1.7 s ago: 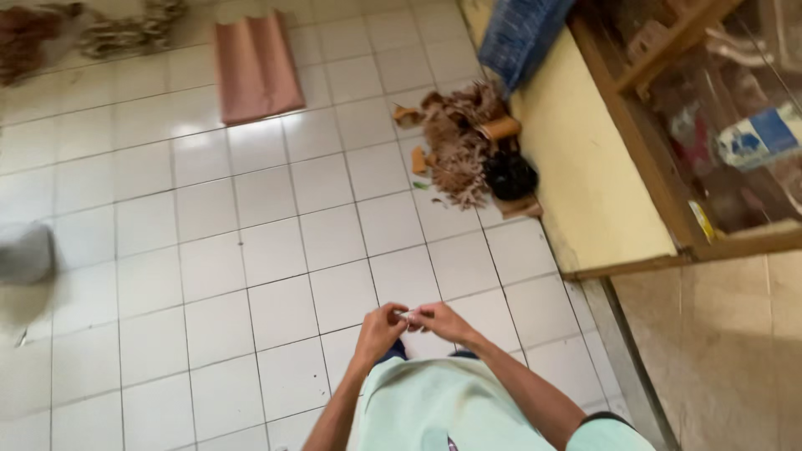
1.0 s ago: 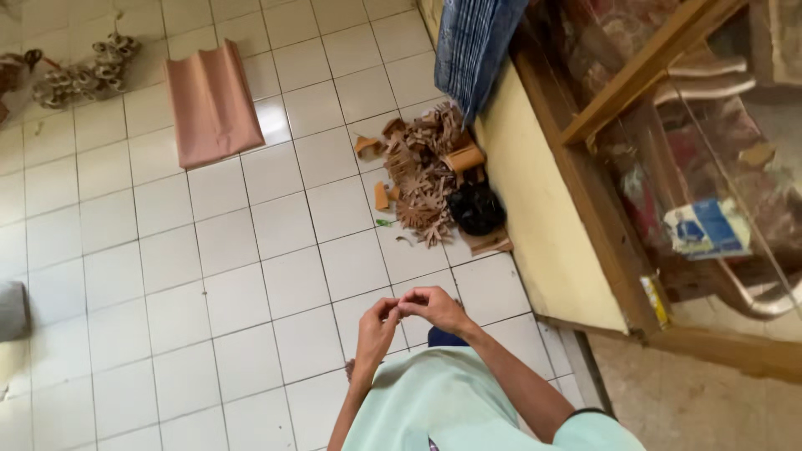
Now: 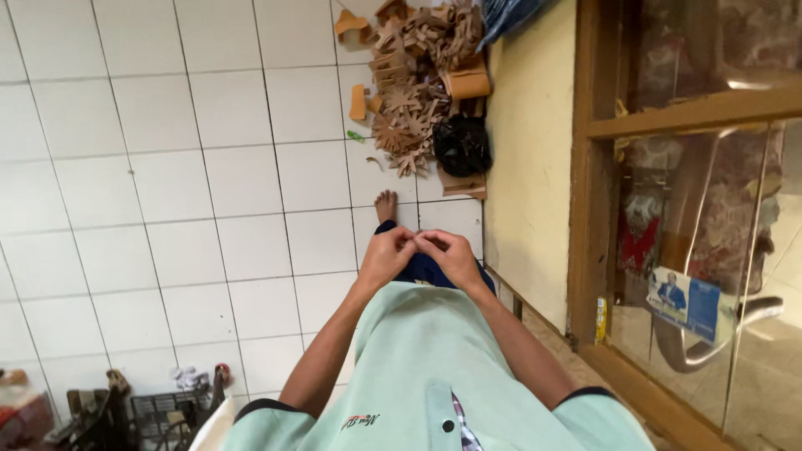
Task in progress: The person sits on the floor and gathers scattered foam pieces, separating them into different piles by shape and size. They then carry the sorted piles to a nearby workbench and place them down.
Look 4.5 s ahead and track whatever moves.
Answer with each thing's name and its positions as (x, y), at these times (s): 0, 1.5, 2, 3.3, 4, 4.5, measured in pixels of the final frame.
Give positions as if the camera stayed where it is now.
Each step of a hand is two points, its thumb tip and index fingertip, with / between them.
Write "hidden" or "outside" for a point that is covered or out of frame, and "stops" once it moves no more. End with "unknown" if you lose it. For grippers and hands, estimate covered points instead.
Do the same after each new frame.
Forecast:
black plastic bag: (461, 145) (433, 166) (388, 178) (386, 190) (381, 191) (370, 219)
left hand: (415, 240)/(415, 238) (431, 213)/(425, 199) (375, 199)/(381, 201) (381, 228)/(374, 211) (382, 219)/(372, 206) (363, 224)/(356, 220)
right hand: (418, 240)/(415, 238) (430, 196)/(430, 188) (414, 202)/(411, 200) (399, 218)/(391, 211) (396, 223)/(392, 215) (392, 244)/(379, 227)

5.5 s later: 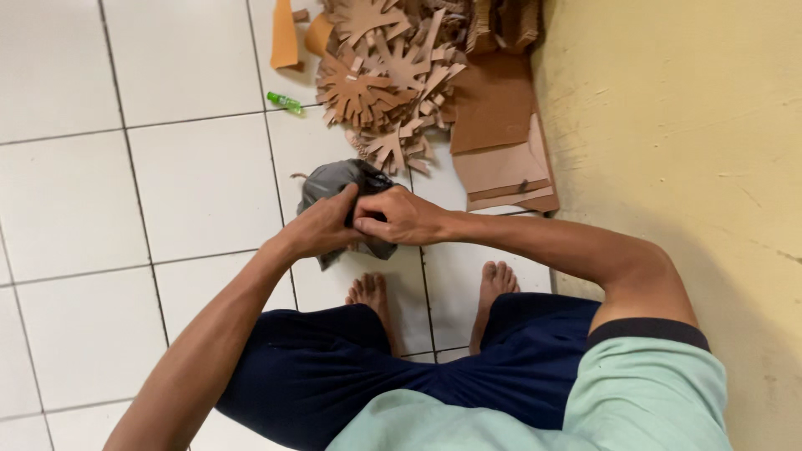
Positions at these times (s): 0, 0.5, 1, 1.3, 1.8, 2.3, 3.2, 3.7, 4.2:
black plastic bag: (345, 210) (402, 229) (354, 256) (341, 253) (369, 262) (484, 167) hidden hidden hidden
left hand: (369, 233)/(357, 213) (409, 270)/(402, 272) (362, 301)/(366, 299) (351, 320)/(350, 276) (367, 323)/(380, 282) (525, 183)/(540, 170) (279, 175)/(276, 161) outside outside
right hand: (364, 225)/(366, 227) (474, 70)/(485, 58) outside outside outside outside outside outside outside

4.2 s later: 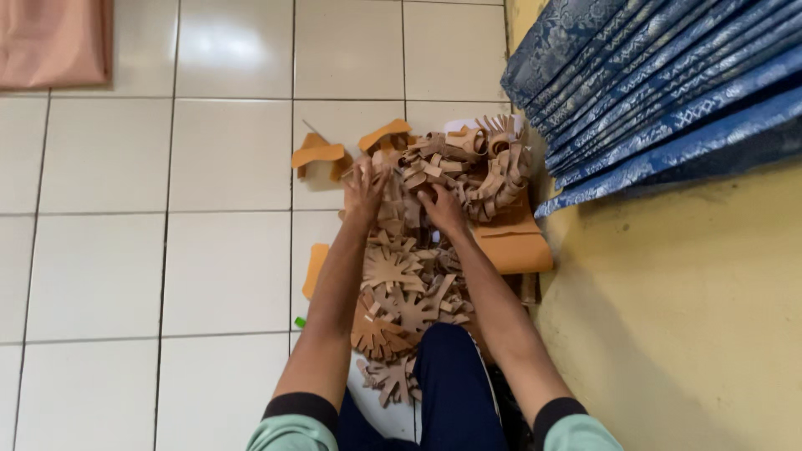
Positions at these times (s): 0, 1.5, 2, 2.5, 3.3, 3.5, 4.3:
bundle of curled tan foam strips: (482, 169) (420, 116) (423, 124) stops
bunch of tan and orange foam cutouts: (395, 194) (369, 218) (369, 222) (201, 302) (176, 335) stops
oblong orange foam piece: (315, 271) (315, 271) (315, 271) (315, 271) (315, 271) (315, 271) (237, 329)
small bunch of orange and tan foam pieces: hidden hidden hidden (339, 246) (329, 234) (324, 243) (277, 244)
left hand: (382, 205)/(395, 153) (356, 233)/(347, 185) (348, 225)/(341, 192) (177, 330)/(164, 285) (181, 369)/(136, 353) (272, 324)/(256, 299) (229, 329)/(238, 316)
right hand: (404, 179)/(426, 168) (313, 164)/(336, 129) (339, 220)/(345, 184) (162, 301)/(182, 258) (336, 215)/(345, 190) (342, 247)/(340, 213) (293, 209)/(299, 205)

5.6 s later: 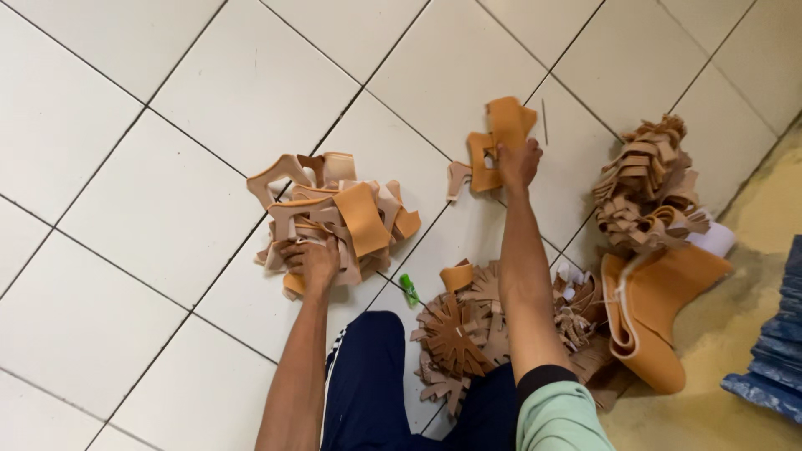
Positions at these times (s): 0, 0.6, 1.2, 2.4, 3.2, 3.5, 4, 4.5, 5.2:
bunch of tan and orange foam cutouts: (332, 219) (333, 227) (329, 223) (301, 243) (318, 225) (312, 222) (347, 253) outside hidden
arch-shaped orange foam pieces: (501, 140) (518, 146) (464, 196) (285, 127) hidden hidden hidden hidden hidden
left hand: (337, 221)/(276, 239) (337, 226)/(272, 243) (335, 223)/(269, 237) (308, 218)/(273, 226) (320, 225)/(300, 219) (322, 224)/(322, 229) (379, 281)/(347, 260) outside unknown
right hand: (495, 129)/(534, 123) (540, 136)/(560, 109) (433, 191)/(475, 177) (247, 126)/(250, 111) (355, 158)/(409, 147) (306, 180)/(315, 160) (379, 232)/(354, 211) outside unknown

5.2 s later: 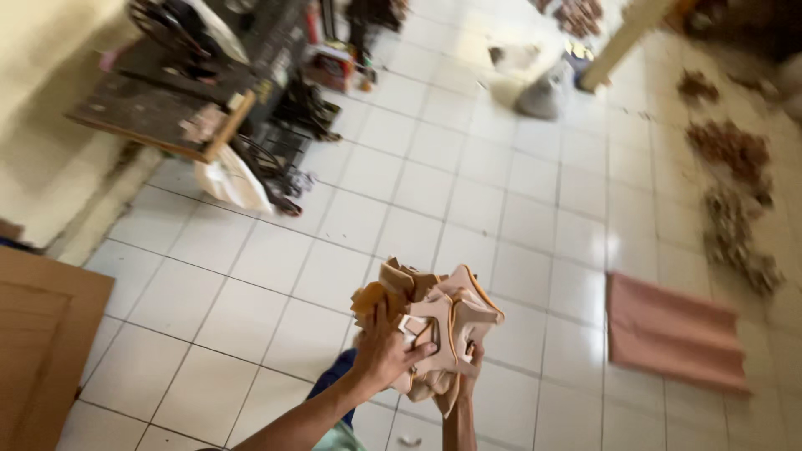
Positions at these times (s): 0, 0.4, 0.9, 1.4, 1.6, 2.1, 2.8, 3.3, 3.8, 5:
bunch of tan and orange foam cutouts: (429, 328) (382, 173) (363, 54) outside outside outside outside outside outside outside
left hand: (434, 349)/(408, 302) (390, 181)/(362, 156) (369, 67)/(339, 49) outside outside outside outside outside outside outside
right hand: (477, 341)/(451, 325) (435, 172)/(413, 168) (401, 45)/(380, 48) outside outside outside outside outside outside outside

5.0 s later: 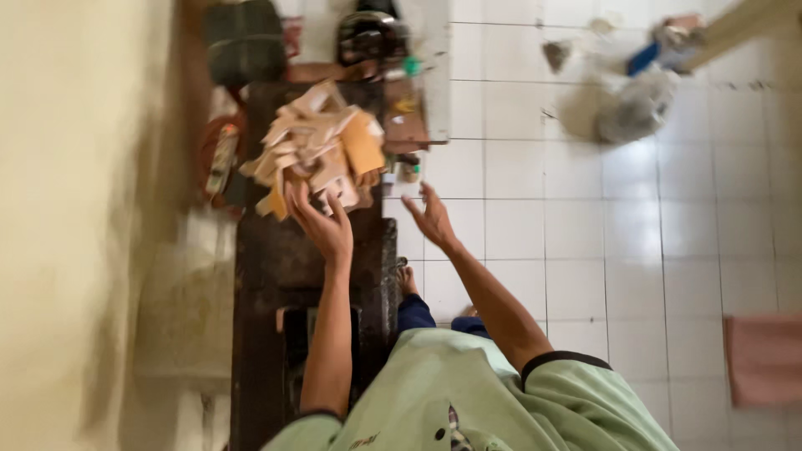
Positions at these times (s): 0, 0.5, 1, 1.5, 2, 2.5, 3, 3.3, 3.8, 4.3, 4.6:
left hand: (329, 183)/(296, 173) (474, 346)/(469, 331) outside outside outside outside outside outside outside outside outside
right hand: (393, 190)/(417, 166) (548, 366)/(564, 376) outside outside outside outside outside outside outside outside outside

